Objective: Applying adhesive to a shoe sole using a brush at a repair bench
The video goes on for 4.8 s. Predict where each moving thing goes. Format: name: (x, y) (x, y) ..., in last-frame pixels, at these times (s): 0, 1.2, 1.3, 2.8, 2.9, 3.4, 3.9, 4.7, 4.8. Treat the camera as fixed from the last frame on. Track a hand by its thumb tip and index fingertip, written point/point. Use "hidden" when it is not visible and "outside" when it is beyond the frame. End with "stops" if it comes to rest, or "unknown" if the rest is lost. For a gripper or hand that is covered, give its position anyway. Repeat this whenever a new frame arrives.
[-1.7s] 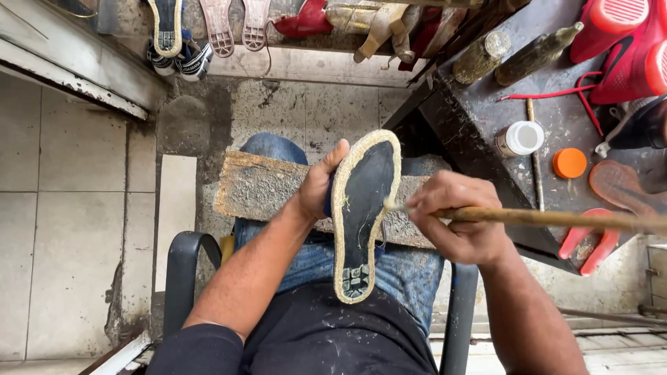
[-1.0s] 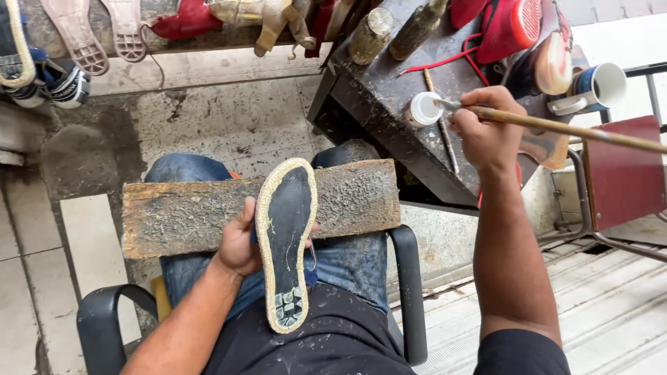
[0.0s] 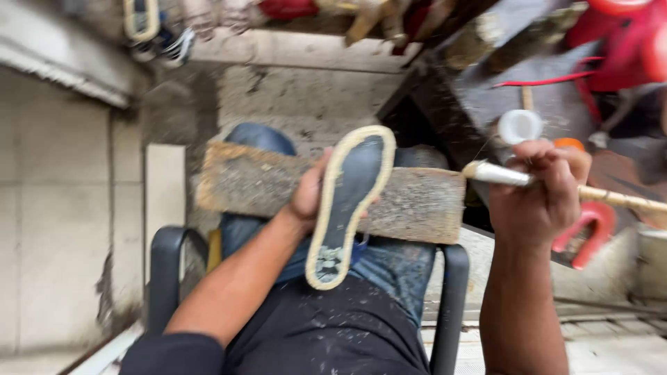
shoe with dark sole and cream rim: (349, 205) (350, 229) (351, 229) (283, 153) (299, 155) (295, 155) (352, 201) (355, 216) (362, 214)
long wooden-handled brush: (578, 191) (519, 225) (543, 209) (388, 113) (387, 87) (532, 117) (549, 207) (563, 187) (566, 214)
left hand: (330, 149)/(376, 169) (337, 169)/(376, 192) (337, 169)/(378, 195) (260, 86)/(301, 113) (282, 87)/(316, 113) (262, 88)/(310, 103) (336, 139)/(379, 157) (344, 161)/(381, 179) (356, 161)/(391, 179)
right hand: (558, 167)/(555, 159) (404, 197)/(424, 201) (437, 170)/(454, 174) (419, 196)/(419, 193) (409, 178)/(406, 179) (446, 128)/(447, 121) (413, 167)/(428, 186) (462, 135)/(476, 165) (457, 145)/(462, 175)

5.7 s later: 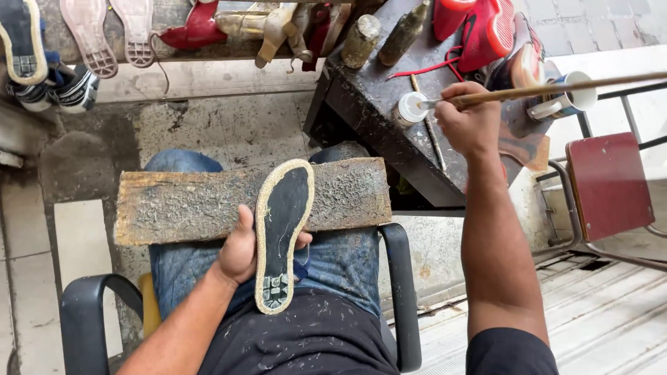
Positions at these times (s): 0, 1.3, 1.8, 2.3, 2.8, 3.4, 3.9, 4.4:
shoe with dark sole and cream rim: (282, 234) (303, 186) (303, 190) (302, 190) (303, 188) (255, 164) (253, 159) (290, 162)
long wooden-handled brush: (542, 91) (396, 211) (401, 181) (415, 202) (415, 237) (533, 113) (529, 123) (425, 117)
left hand: (243, 207)/(295, 212) (270, 154)/(318, 168) (268, 158)/(313, 183) (262, 162)/(310, 182) (271, 160)/(320, 179) (213, 137)/(274, 148) (213, 134)/(268, 141) (252, 135)/(304, 151)
right hand: (442, 106)/(442, 96) (309, 210)/(315, 223) (314, 181)/(328, 183) (323, 185)/(338, 202) (292, 217)/(301, 214) (444, 114)/(444, 101) (445, 111)/(457, 108) (356, 126)/(359, 117)

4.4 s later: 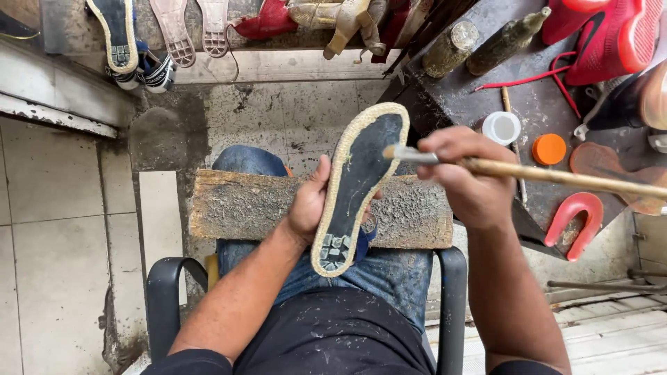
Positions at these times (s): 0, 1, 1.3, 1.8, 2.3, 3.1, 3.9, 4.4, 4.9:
shoe with dark sole and cream rim: (357, 187) (345, 196) (315, 164) (265, 128) (284, 116) (293, 151) (290, 176) (240, 136) (193, 178)
long wooden-handled brush: (529, 174) (550, 123) (389, 105) (412, 90) (406, 239) (407, 220) (403, 67) (336, 261) (300, 218)
left hand: (322, 156)/(373, 176) (317, 167)/(358, 186) (288, 141)/(329, 163) (207, 91)/(284, 120) (233, 84)/(295, 106) (249, 120)/(302, 139) (254, 156)/(300, 156) (198, 121)/(252, 133) (141, 158)/(208, 154)
right hand: (440, 170)/(444, 158) (447, 98)/(457, 101) (289, 232)/(296, 216) (300, 132)/(328, 108) (283, 235)/(300, 248) (285, 223)/(292, 225) (301, 68)/(326, 70) (222, 224)/(243, 227) (216, 263)/(224, 259)

